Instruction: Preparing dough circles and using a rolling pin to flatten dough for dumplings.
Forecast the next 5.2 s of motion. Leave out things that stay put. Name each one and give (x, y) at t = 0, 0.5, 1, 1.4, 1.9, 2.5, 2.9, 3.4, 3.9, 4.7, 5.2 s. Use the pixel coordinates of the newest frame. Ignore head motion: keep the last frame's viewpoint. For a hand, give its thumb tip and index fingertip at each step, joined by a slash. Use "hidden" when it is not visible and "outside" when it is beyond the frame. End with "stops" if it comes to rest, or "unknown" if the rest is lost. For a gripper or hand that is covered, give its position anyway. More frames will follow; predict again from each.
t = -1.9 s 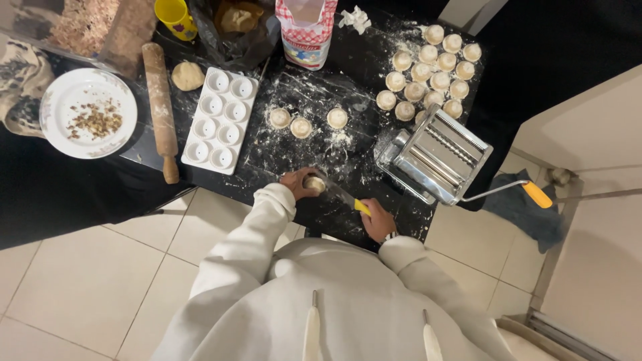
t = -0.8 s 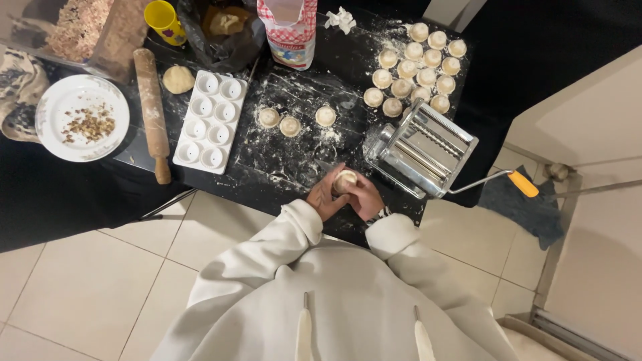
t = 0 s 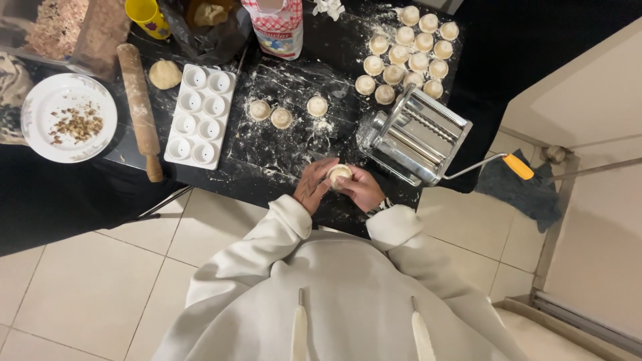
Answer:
round dumpling: (339, 176) (341, 173) (341, 175) (345, 173) (338, 189) (387, 196) (450, 205) (474, 171) (464, 96) (378, 37) (376, 46)
left hand: (329, 181)/(335, 161) (322, 180)/(330, 164) (326, 186)/(330, 165) (327, 188)/(332, 168) (328, 183)/(338, 175) (375, 206)/(376, 189) (444, 221)/(435, 197) (463, 198)/(455, 170) (482, 138)/(467, 103) (413, 81)/(396, 68) (400, 81)/(386, 69)
right hand: (340, 177)/(335, 169) (341, 175)/(335, 168) (343, 175)/(337, 166) (346, 172)/(340, 165) (335, 192)/(326, 177) (390, 196)/(380, 189) (459, 200)/(442, 197) (483, 164)/(466, 162) (468, 92)/(450, 91) (374, 40)/(372, 35) (372, 39)/(368, 36)

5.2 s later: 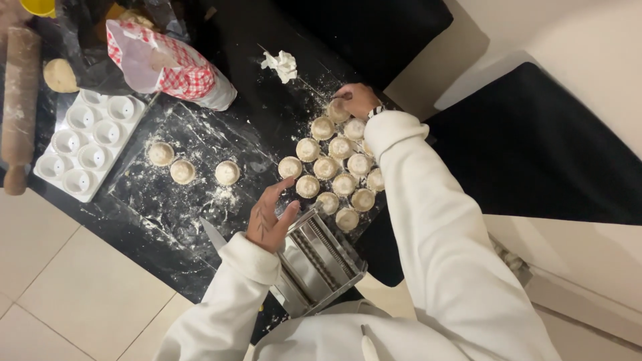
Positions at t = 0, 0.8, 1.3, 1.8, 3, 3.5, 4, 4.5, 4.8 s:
yellow-handled knife: (214, 237) (214, 237) (214, 237) (214, 237) (214, 237) (250, 266) (262, 228) (265, 211) (261, 209)
left hand: (296, 204)/(291, 180) (253, 248)/(251, 226) (265, 284)/(263, 267) (291, 323)/(292, 303) outside (222, 330)/(224, 307) (219, 198)/(215, 174) (248, 192)/(244, 160) (250, 192)/(246, 161)
right hand: (335, 102)/(335, 94) (389, 141)/(390, 132) (395, 247)/(395, 233) (335, 341)/(336, 318) outside (242, 314)/(239, 300) (248, 254)/(252, 247) (258, 220)/(268, 207) (254, 217)/(263, 204)

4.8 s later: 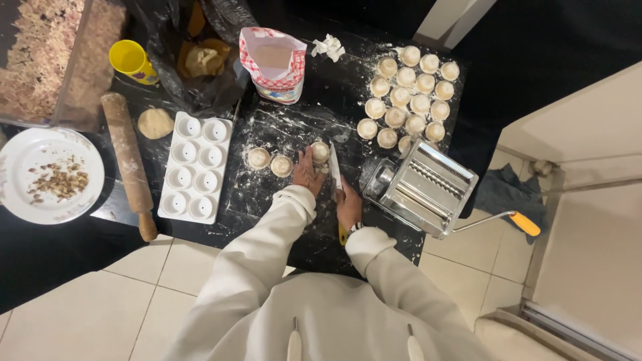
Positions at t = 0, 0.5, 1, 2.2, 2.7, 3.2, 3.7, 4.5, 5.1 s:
yellow-handled knife: (338, 183) (334, 184) (331, 195) (353, 216) (360, 228) (371, 248) stops
round dumpling: (319, 152) (319, 152) (316, 151) (321, 200) (369, 235) (390, 255) (383, 261) (355, 222) (320, 227)
left hand: (323, 173)/(310, 146) (320, 172)/(310, 146) (319, 167)/(306, 146) (321, 193)/(322, 186) (365, 228)/(361, 206) (371, 248)/(366, 226) (358, 247)/(362, 230) (344, 246)/(335, 218) (323, 219)/(319, 207)
right hand: (338, 190)/(341, 175) (334, 190)/(337, 176) (329, 186)/(329, 175) (361, 229)/(358, 212) (373, 220)/(357, 213) (378, 233)/(368, 224) (368, 234)/(357, 226) (354, 204)/(345, 197) (332, 206)/(327, 193)

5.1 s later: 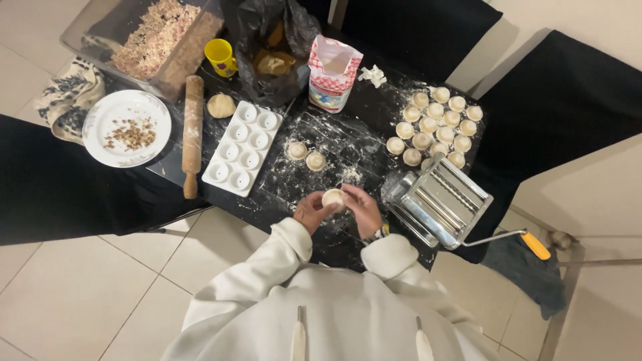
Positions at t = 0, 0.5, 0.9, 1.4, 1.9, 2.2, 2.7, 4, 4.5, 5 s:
round dumpling: (333, 200) (349, 200) (349, 198) (355, 194) (348, 205) (348, 206) (354, 217) (478, 281) (520, 203) (511, 115)
left hand: (335, 206)/(333, 198) (344, 205)/(338, 184) (343, 214)/(342, 188) (342, 225)/(342, 198) (345, 221)/(346, 194) (346, 222)/(345, 198) (354, 233)/(352, 210) (425, 292)/(415, 267) (466, 240)/(454, 218) (498, 152)/(483, 131)
right hand: (345, 195)/(343, 185) (356, 201)/(347, 196) (353, 201)/(349, 194) (359, 196)/(354, 191) (357, 202)/(346, 202) (359, 204)/(347, 203) (362, 215)/(350, 217) (444, 259)/(428, 248) (480, 191)/(467, 184) (480, 126)/(469, 123)

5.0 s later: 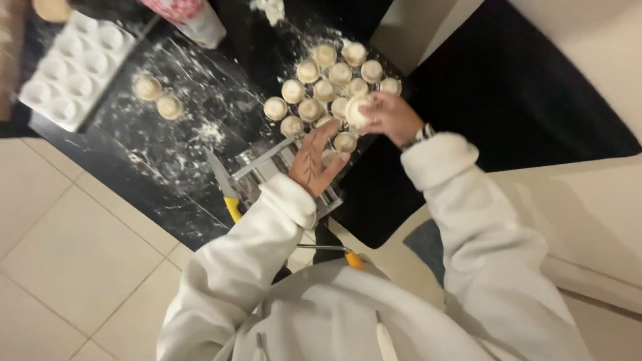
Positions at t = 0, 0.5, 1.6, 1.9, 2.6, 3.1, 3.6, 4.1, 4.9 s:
yellow-handled knife: (227, 191) (227, 191) (227, 191) (227, 191) (227, 191) (227, 191) (245, 191) (231, 163) (190, 144)
round dumpling: (359, 110) (354, 50) (344, 20) stops
left hand: (345, 154)/(339, 121) (335, 114)/(323, 89) (279, 170)/(267, 149) (273, 185)/(262, 164) (238, 259)/(237, 229) (194, 292)/(196, 263) (201, 250)/(203, 226) (167, 146)/(161, 117) (195, 130)/(195, 100)
right hand: (362, 110)/(358, 102) (347, 61)/(351, 50) (363, 56)/(367, 49) (399, 112)/(401, 107) (385, 213)/(387, 196) (257, 272)/(263, 252) (252, 235)/(256, 219) (232, 182)/(242, 168) (198, 152)/(205, 143)

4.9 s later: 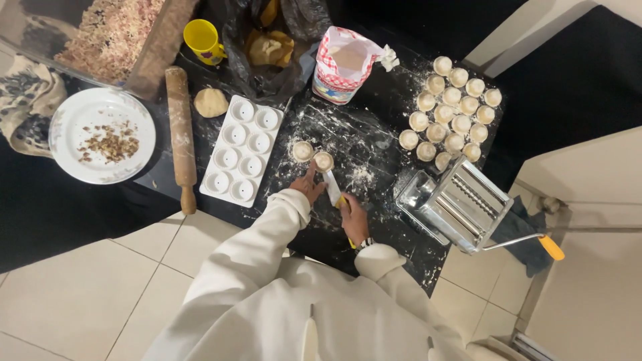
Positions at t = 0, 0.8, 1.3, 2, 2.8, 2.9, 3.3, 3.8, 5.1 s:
yellow-handled knife: (338, 199) (365, 206) (384, 219) (400, 229) (400, 229) (400, 229) (400, 229) (400, 229) hidden
round dumpling: (323, 160) (318, 181) (332, 190) (349, 200) (353, 193) (352, 193) (364, 206) (399, 231) (366, 126)
left hand: (325, 185)/(311, 159) (322, 177)/(324, 172) (338, 191)/(337, 173) (342, 211)/(348, 175) (331, 233)/(338, 197) (330, 230)/(334, 197) (348, 222)/(345, 188) (379, 259)/(383, 222) (287, 167)/(291, 158)
right hand: (342, 203)/(342, 194) (368, 216)/(372, 203) (378, 235)/(389, 218) (346, 199)/(343, 188) (352, 192)/(348, 183) (356, 190)/(349, 182) (374, 203)/(363, 194) (399, 225)/(395, 220) (356, 132)/(368, 120)

